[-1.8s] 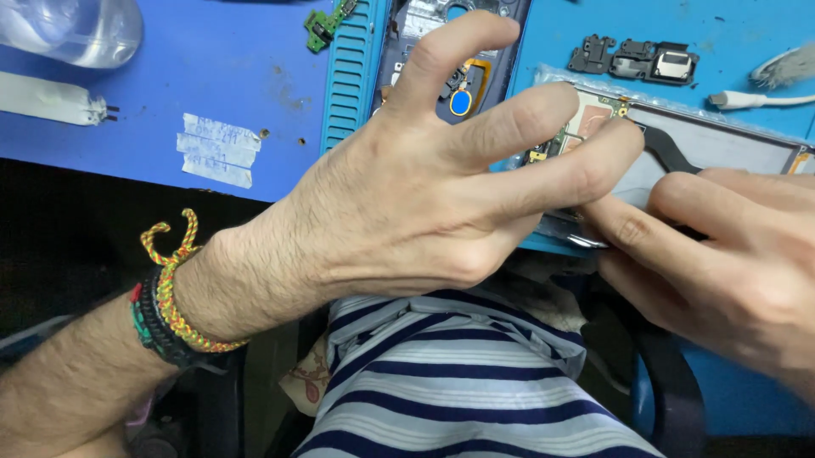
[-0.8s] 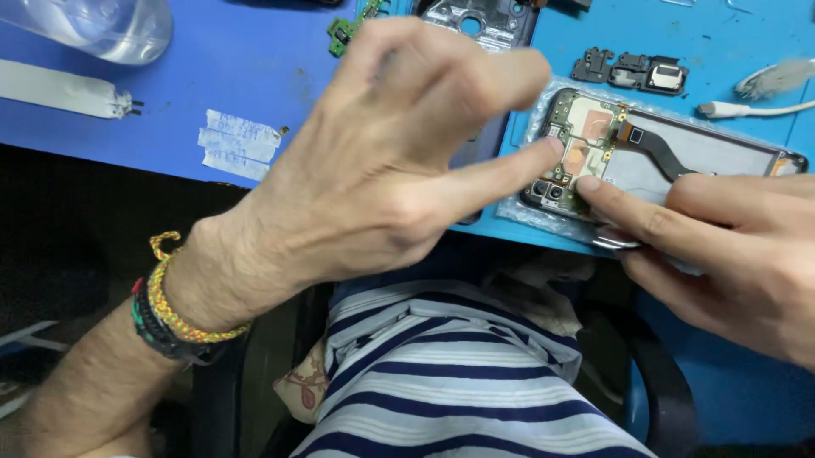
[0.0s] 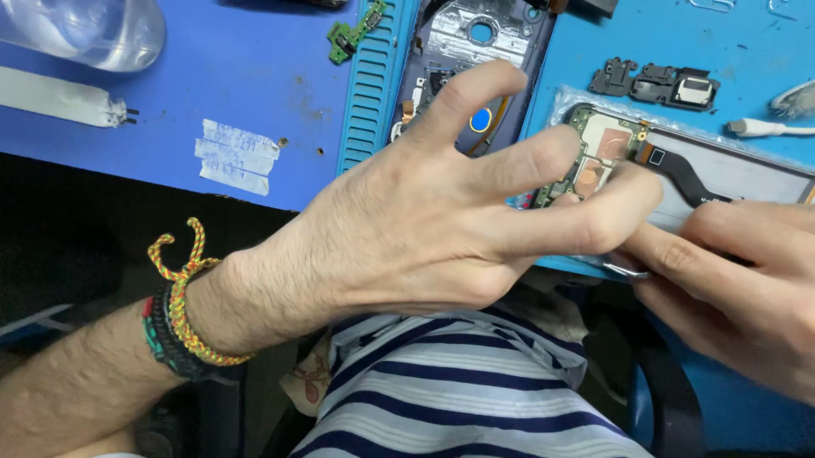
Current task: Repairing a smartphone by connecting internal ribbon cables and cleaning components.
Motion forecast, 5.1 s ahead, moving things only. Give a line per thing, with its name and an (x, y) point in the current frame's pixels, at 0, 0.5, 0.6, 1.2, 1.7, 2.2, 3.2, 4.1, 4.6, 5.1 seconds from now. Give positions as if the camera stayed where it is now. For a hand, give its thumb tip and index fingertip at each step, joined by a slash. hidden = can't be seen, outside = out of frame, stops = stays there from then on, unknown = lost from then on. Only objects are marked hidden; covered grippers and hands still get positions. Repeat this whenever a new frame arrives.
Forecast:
black curved tweezers: (627, 268) (643, 273) (684, 267) (735, 252) (723, 251) (715, 253) (667, 312) (812, 257) (803, 82) outside
small camera module with copper flex: (407, 111) (407, 111) (407, 111) (403, 115) (398, 118) hidden hidden hidden (752, 44) (758, 49)
black plastic motherboard cover: (439, 83) (439, 83) (439, 83) (441, 97) stops
left hand: (544, 201)/(579, 188) (312, 125)/(457, 53) (291, 98)/(376, 33) (408, 135)/(360, 132) (395, 99)/(368, 89) (400, 111)/(380, 112) (531, 333)/(554, 295) (579, 294)/(607, 265) (599, 195)/(618, 180) (589, 178)/(621, 152)
right hand: (647, 269)/(604, 217) (643, 269)/(613, 199) (687, 270)/(659, 187) (733, 264)/(707, 185) (713, 257)/(683, 180) (704, 262)/(674, 184) (587, 284)/(572, 223) (741, 209)/(749, 156) (770, 48)/(778, 12) (813, 87)/(797, 32)

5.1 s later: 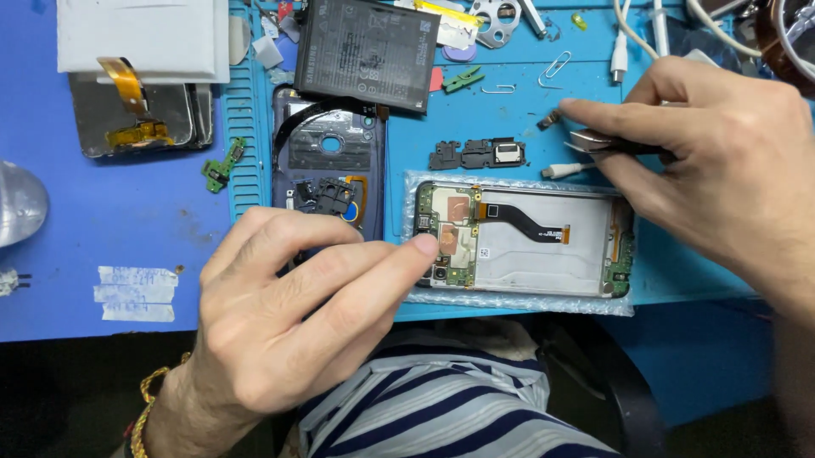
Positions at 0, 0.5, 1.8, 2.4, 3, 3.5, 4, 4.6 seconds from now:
black curved tweezers: (621, 145) (738, 201) (705, 183) stops
white tissue: (697, 76) (697, 76) (697, 76) (697, 76) (697, 76) (697, 76) (697, 76) outside
left hand: (411, 264)/(425, 242) (389, 265)/(397, 240) (155, 369)/(199, 358) outside outside outside (71, 398)/(72, 305) (237, 359)/(265, 359)
right hand: (595, 130)/(569, 97) (692, 197)/(701, 146) outside outside outside (709, 101)/outside outside outside

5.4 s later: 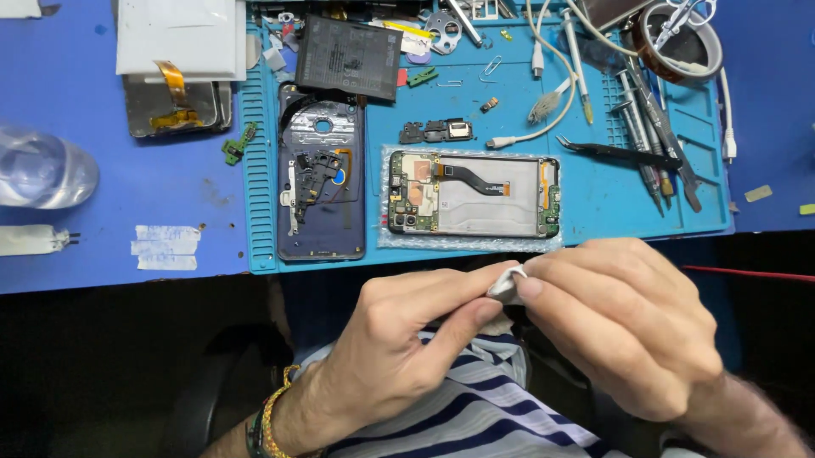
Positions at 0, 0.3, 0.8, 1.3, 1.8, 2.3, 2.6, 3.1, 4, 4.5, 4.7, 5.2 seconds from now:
black curved tweezers: (620, 154) (620, 154) (620, 154) (595, 152) (612, 236) (573, 222) (576, 225) (585, 228) (688, 223) hidden hidden hidden
white tissue: (507, 285) (505, 296) (540, 295) (494, 213) (522, 203) (531, 205) (543, 221) (552, 214) (655, 218) (630, 211) (600, 228) (614, 342)
left hand: (494, 305)/(515, 271) (502, 303)/(520, 282) (528, 300)/(540, 280) (481, 222)/(477, 221) (523, 213)/(505, 194) (541, 219)/(521, 196) (532, 208)/(540, 192) (545, 223)/(550, 171) (491, 109)/(473, 107) (559, 130)/(542, 171) (612, 191)/(571, 203) (562, 280)/(607, 264)
right hand: (538, 321)/(531, 285) (543, 351)/(526, 318) (555, 311)/(569, 292) (603, 154)/(609, 131) (623, 233)/(616, 189) (578, 223)/(588, 203) (583, 225)/(592, 202) (587, 222)/(597, 207) (699, 217)/(699, 210) (656, 197)/(638, 191) (610, 217)/(588, 210) (626, 289)/(611, 287)

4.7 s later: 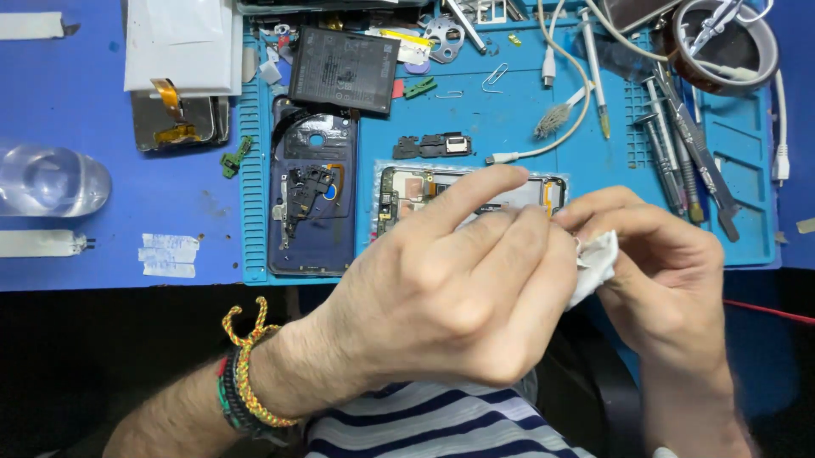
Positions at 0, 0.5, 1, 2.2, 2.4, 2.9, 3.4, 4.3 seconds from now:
black curved tweezers: hidden hidden hidden (522, 266) (526, 269) (533, 268) (549, 257) (524, 260)
white tissue: (593, 265) (592, 396) (544, 302) (518, 276) (519, 279) (518, 280) (539, 268) (523, 275)
small camera module with copper flex: hidden hidden (436, 260) (475, 254) (477, 257) (460, 255) (474, 255) (474, 248)
left hand: (571, 249)/(540, 249) (492, 357)/(558, 334) (441, 267)/(439, 248) (473, 265)/(467, 243) (474, 265)/(468, 244) (461, 258)/(457, 238) (467, 254)/(476, 230) (470, 256)/(474, 238)
right hand: (603, 255)/(583, 242) (616, 337)/(601, 332) (570, 278)/(563, 271) (557, 254)/(556, 245) (559, 253)/(559, 247) (572, 262)/(584, 252) (576, 247)/(580, 238) (564, 239)/(550, 239)

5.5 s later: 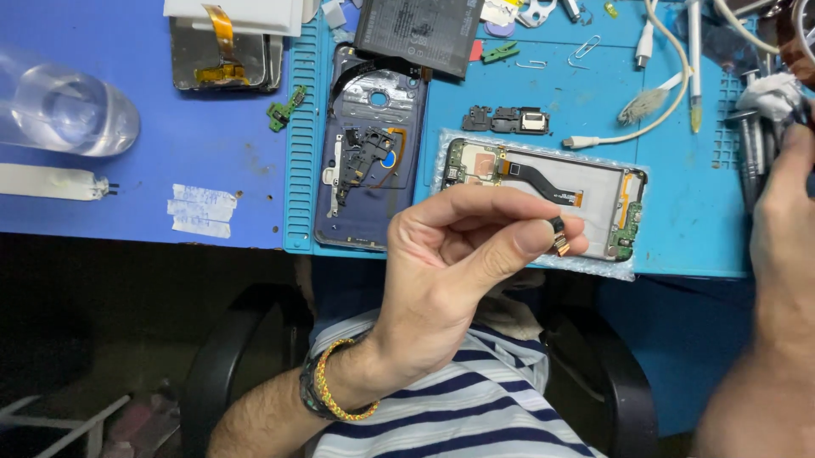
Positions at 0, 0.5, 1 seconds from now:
small camera module with copper flex: (559, 235) (555, 229) (538, 273)
left hand: (546, 234)/(551, 214) (546, 232)/(548, 216) (505, 273)/(507, 261)

